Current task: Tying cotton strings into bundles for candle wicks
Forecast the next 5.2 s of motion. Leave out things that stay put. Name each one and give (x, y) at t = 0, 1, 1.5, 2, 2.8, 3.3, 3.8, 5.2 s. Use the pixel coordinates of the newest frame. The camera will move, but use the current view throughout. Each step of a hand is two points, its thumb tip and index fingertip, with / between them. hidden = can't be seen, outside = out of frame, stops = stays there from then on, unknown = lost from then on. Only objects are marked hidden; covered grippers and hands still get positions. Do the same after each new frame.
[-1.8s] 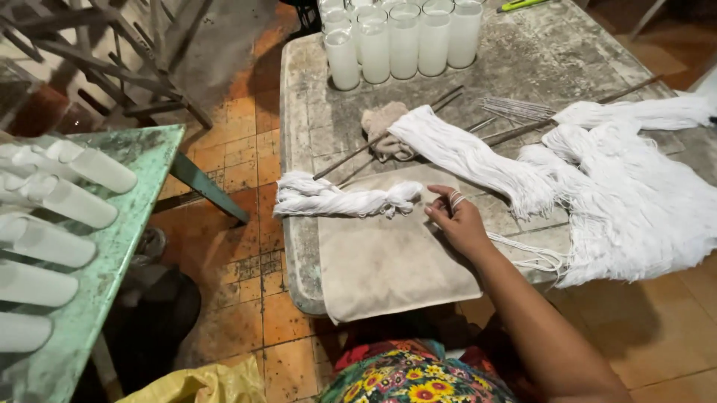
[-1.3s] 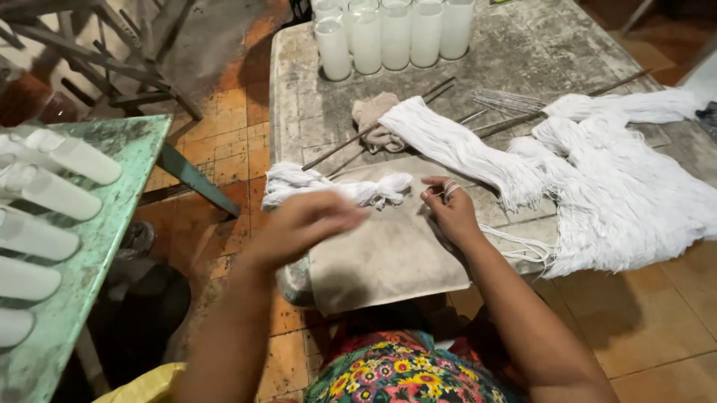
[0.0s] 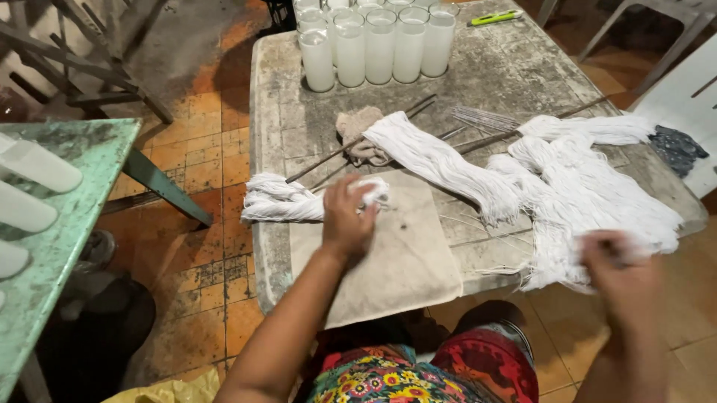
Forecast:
bunch of knotted white wick strings: (599, 255) (537, 260) (533, 261) (527, 264) (537, 257) (529, 261) (554, 294) (511, 259)
single white cotton string: (482, 229) (413, 267) (410, 266) (416, 268) (415, 268) (425, 274) (425, 257) (372, 241)
left hand: (375, 204)/(373, 186) (293, 256)/(292, 256) (298, 267)/(298, 263) (332, 269)/(330, 269) (311, 245)/(313, 249) (371, 290)/(367, 289) (314, 258)/(310, 258) (262, 230)/(261, 235)
right hand: (584, 243)/(586, 242) (511, 249)/(514, 251) (509, 248)/(512, 248) (505, 249)/(508, 252) (511, 252)/(513, 245) (502, 255)/(503, 248) (604, 253)/(605, 230) (477, 255)/(475, 244)

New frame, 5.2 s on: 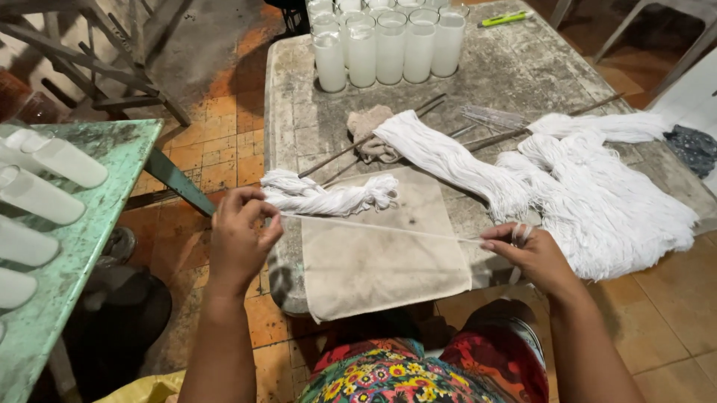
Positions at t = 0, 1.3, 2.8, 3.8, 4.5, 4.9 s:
bunch of knotted white wick strings: (519, 249) (438, 242) (440, 241) (431, 253) (463, 243) (564, 184)
single white cotton string: (381, 228) (357, 251) (348, 258) (359, 259) (397, 285) hidden
left hand: (275, 215)/(274, 219) (410, 252)/(411, 237) (401, 237)/(401, 234) (412, 239)/(413, 235) (432, 267)/(434, 265) (376, 216)/(385, 223)
right hand: (485, 244)/(483, 234) (410, 250)/(411, 238) (414, 232)/(413, 234) (446, 227)/(443, 238) (446, 224)/(484, 171) (624, 193)/(623, 165)

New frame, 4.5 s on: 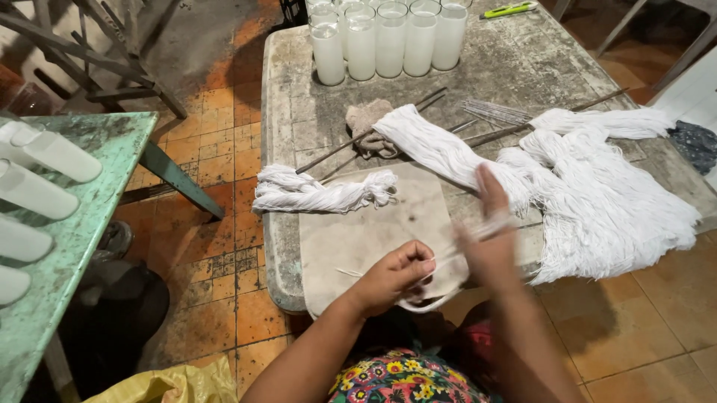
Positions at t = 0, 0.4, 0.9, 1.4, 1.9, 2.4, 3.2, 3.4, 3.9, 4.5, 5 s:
bunch of knotted white wick strings: (465, 244) (567, 183) (492, 232) (496, 232) (569, 214) (469, 222) (503, 274) (507, 277) (502, 279) (498, 281) (547, 268)
single white cotton string: hidden hidden hidden (402, 195) (493, 188) (443, 226) (407, 239) (414, 242) (420, 242) (423, 250) (436, 227)
left hand: (433, 267)/(435, 265) (376, 215)/(385, 222) (378, 202)/(376, 188) (373, 199)/(375, 187) (365, 199)/(370, 181) (452, 236)/(456, 191) (297, 244)/(299, 252) (297, 233)/(296, 231) (325, 247)/(324, 250) (349, 242)/(344, 241) (314, 233)/(310, 233)
right hand: (448, 225)/(487, 170) (629, 193)/(629, 164) (399, 193)/(401, 192) (407, 193)/(407, 192) (664, 140)/(663, 148) (439, 230)/(449, 230) (529, 228)/(530, 231) (538, 228)/(538, 231) (532, 229)/(533, 234) (525, 231)/(525, 235) (572, 218)/(576, 222)

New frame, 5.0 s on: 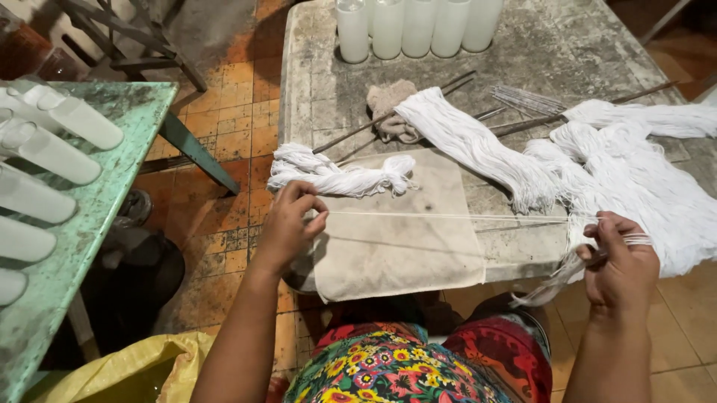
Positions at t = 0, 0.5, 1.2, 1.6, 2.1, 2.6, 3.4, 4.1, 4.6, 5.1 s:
bunch of knotted white wick strings: (569, 269) (452, 239) (429, 260) (439, 258) (446, 257) (442, 253) (637, 188) (497, 251) (451, 218) (461, 218)
single white cotton string: (454, 217) (359, 236) (352, 235) (359, 233) (362, 235) (363, 236) (405, 243) (428, 247) (431, 252) hidden
left hand: (328, 215)/(323, 215) (423, 234)/(436, 216) (426, 257)/(427, 247) (413, 223)/(409, 218) (416, 234)/(414, 230) (425, 239)/(424, 231) (386, 178)/(388, 171) (393, 183)/(396, 175) (390, 183)/(392, 168) (389, 183)/(390, 166)
right hand: (602, 218)/(607, 223) (411, 242)/(413, 239) (414, 239)/(407, 243) (424, 230)/(423, 230) (426, 228)/(431, 228) (460, 226)/(452, 237) (680, 187)/(709, 154) (416, 189)/(417, 186) (430, 196)/(427, 195) outside

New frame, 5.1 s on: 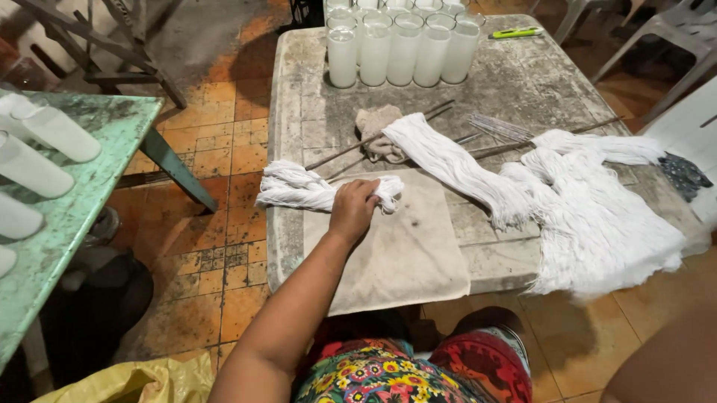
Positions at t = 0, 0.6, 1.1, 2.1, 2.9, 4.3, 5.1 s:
bunch of knotted white wick strings: (448, 228) (462, 228) (475, 250) (466, 256) (507, 270) (535, 257) (460, 249)
single white cotton string: (414, 215) (424, 227) (415, 228) (424, 225) (415, 246) (416, 228) (367, 239)
left hand: (378, 197)/(379, 180) (430, 211)/(442, 197) (414, 223)/(414, 223) (397, 230)/(395, 234) (352, 231)/(351, 225) (308, 229)/(304, 229) (434, 251)/(433, 244)
right hand: (704, 180)/(690, 183) (430, 221)/(430, 207) (461, 207)/(456, 211) (470, 220)/(463, 222) (518, 234)/(513, 233) (516, 232)/(522, 232) (434, 248)/(430, 245)

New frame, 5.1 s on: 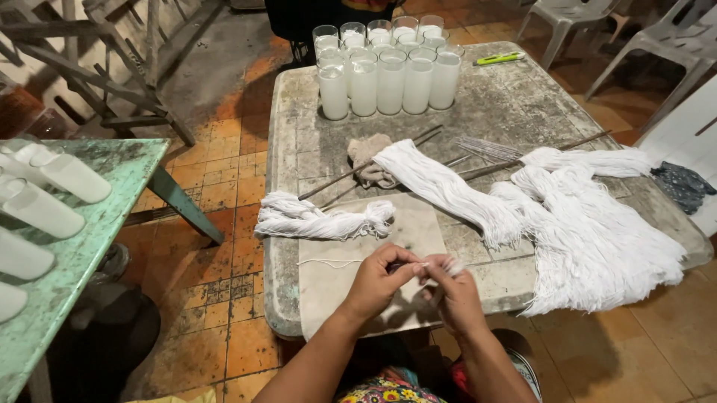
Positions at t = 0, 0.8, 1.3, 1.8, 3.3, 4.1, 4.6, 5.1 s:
bunch of knotted white wick strings: (451, 269) (439, 283) (437, 284) (435, 283) hidden (433, 288) (588, 271) (463, 262)
single white cotton string: (358, 263) (355, 279) (359, 276) (351, 275) hidden hidden hidden hidden
single white cotton string: hidden hidden hidden hidden hidden (400, 229) (504, 225) (417, 256)
left hand: (423, 272)/(422, 265) (416, 270)/(414, 265) (419, 263)/(417, 256) (423, 272)/(423, 269) (396, 220)/(393, 219) (379, 222)/(386, 212) (381, 221)/(377, 208) (417, 260)/(422, 254)
right hand: (425, 269)/(422, 266) (423, 261)/(423, 261) (440, 257)/(437, 265) (405, 306)/(405, 253) unknown

